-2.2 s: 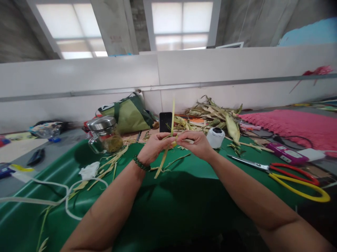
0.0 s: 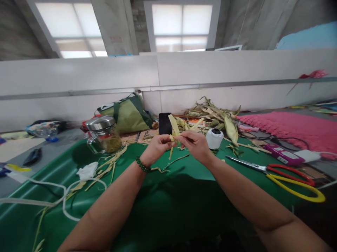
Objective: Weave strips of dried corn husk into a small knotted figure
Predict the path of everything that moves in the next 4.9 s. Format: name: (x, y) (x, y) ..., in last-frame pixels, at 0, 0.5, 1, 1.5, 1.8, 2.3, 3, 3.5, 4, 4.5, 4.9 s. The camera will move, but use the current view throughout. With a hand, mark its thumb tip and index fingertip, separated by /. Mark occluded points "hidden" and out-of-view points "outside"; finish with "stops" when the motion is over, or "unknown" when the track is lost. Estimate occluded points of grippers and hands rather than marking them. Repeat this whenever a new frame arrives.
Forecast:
woven corn husk strips: (173, 137) (173, 138) (171, 136) (171, 137) (169, 137) (170, 138) (171, 138) (171, 137) (175, 141) (188, 143) (180, 140)
left hand: (181, 145)/(178, 144) (181, 138)/(179, 140) (176, 134)/(172, 139) (179, 139)/(172, 144) (173, 140)/(169, 145) (173, 142)/(171, 147) (171, 142)/(164, 147) (172, 142)/(165, 147) (177, 148)/(177, 152) (190, 158)/(183, 161) (187, 144)/(182, 149)
right hand: (177, 138)/(176, 140) (179, 139)/(173, 139) (175, 139)/(174, 141) (177, 145)/(170, 143) (176, 143)/(179, 149) (181, 148)/(184, 153) (176, 142)/(183, 149) (174, 140)/(179, 145) (175, 139)/(176, 141) (190, 123)/(190, 127) (187, 128)/(185, 132)

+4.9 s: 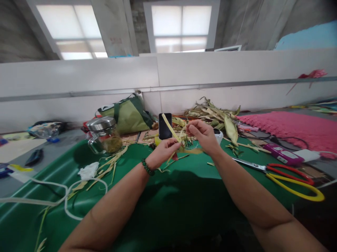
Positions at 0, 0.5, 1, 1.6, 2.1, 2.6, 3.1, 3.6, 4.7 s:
woven corn husk strips: (180, 140) (171, 134) (170, 133) (177, 140) (182, 140) (174, 141) (181, 142) stops
left hand: (187, 144)/(182, 149) (179, 137)/(173, 142) (179, 138)/(172, 141) (188, 149)/(177, 141) (183, 153)/(177, 144) (177, 135)/(181, 143) (182, 139)/(185, 145) (182, 140)/(182, 144) (181, 151)/(180, 139)
right hand: (187, 128)/(184, 132) (182, 138)/(185, 146) (186, 129)/(185, 128) (177, 151)/(179, 148) (183, 143)/(186, 139) (174, 145)/(174, 142) (184, 128)/(188, 135) (189, 124)/(192, 131) (178, 146)/(181, 145)

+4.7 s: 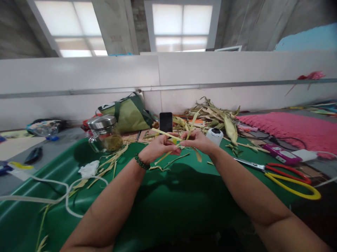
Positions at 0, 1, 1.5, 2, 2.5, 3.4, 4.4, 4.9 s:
woven corn husk strips: (182, 141) (180, 142) (173, 143) (175, 145) (180, 140) (174, 140) (178, 143) (182, 145)
left hand: (181, 149)/(181, 137) (183, 146)/(178, 145) (180, 147)/(176, 153) (186, 154)/(185, 156) (181, 139)/(182, 141) (178, 137)/(173, 138) (182, 145)/(180, 145) (186, 150)/(183, 150)
right hand: (179, 145)/(182, 144) (177, 136)/(181, 143) (175, 140)/(177, 142) (174, 143)/(173, 147) (183, 130)/(190, 139) (177, 143)/(185, 151) (177, 139)/(178, 143) (180, 132)/(181, 137)

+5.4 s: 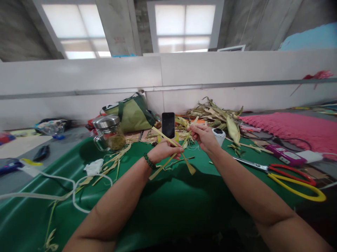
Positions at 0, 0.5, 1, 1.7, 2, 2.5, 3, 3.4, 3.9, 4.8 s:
woven corn husk strips: (182, 147) (176, 139) (173, 141) (178, 143) (183, 133) (172, 133) (175, 138) (174, 137) (176, 142) (177, 138)
left hand: (187, 151)/(183, 151) (181, 138)/(177, 140) (179, 134)/(176, 133) (183, 148)/(181, 145) (171, 131)/(168, 135) (175, 131)/(174, 140) (183, 138)/(178, 140) (179, 136)/(175, 140) (182, 143)/(180, 146) (180, 137)/(181, 139)
right hand: (190, 125)/(189, 129) (178, 141)/(184, 148) (172, 146)/(178, 154) (177, 140)/(181, 139) (184, 128)/(189, 132) (197, 120)/(197, 122) (175, 143)/(178, 150) (176, 143)/(179, 149) (180, 133)/(181, 138) (177, 141)/(181, 142)

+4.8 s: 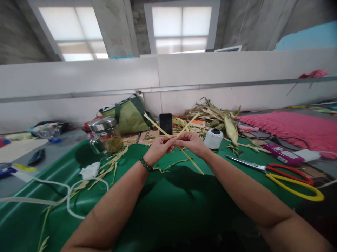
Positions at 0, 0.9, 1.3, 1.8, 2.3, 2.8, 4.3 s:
left hand: (177, 138)/(178, 141) (178, 145)/(177, 136) (178, 137)/(180, 134) (177, 135)/(176, 136) (180, 140)/(179, 140) (174, 137)/(170, 138) (176, 139)/(177, 141)
right hand: (174, 143)/(178, 143) (175, 142)/(175, 143) (177, 138)/(179, 142) (176, 141)/(173, 143) (175, 139)/(176, 140) (186, 128)/(187, 126) (178, 139)/(180, 144)

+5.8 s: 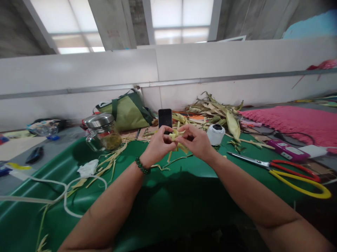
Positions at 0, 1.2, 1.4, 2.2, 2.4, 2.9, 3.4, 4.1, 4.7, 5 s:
woven corn husk strips: (175, 135) (176, 141) (181, 140) (183, 140) (176, 136) (173, 136) (173, 135) (183, 135) (178, 136) (177, 134)
left hand: (177, 145)/(174, 135) (181, 147)/(178, 152) (185, 151)/(183, 153) (187, 143)/(176, 150) (186, 141)/(179, 146) (177, 130)/(181, 137) (179, 132)/(179, 132) (177, 148)/(178, 129) (178, 133)/(181, 136) (177, 133)/(176, 141)
right hand: (176, 138)/(178, 138) (177, 139)/(174, 141) (182, 134)/(181, 136) (194, 116)/(197, 122) (181, 130)/(184, 130) (174, 141)/(177, 142) (173, 142)/(174, 138) (182, 143)/(181, 139) (176, 136)/(177, 139) (179, 130)/(181, 134)

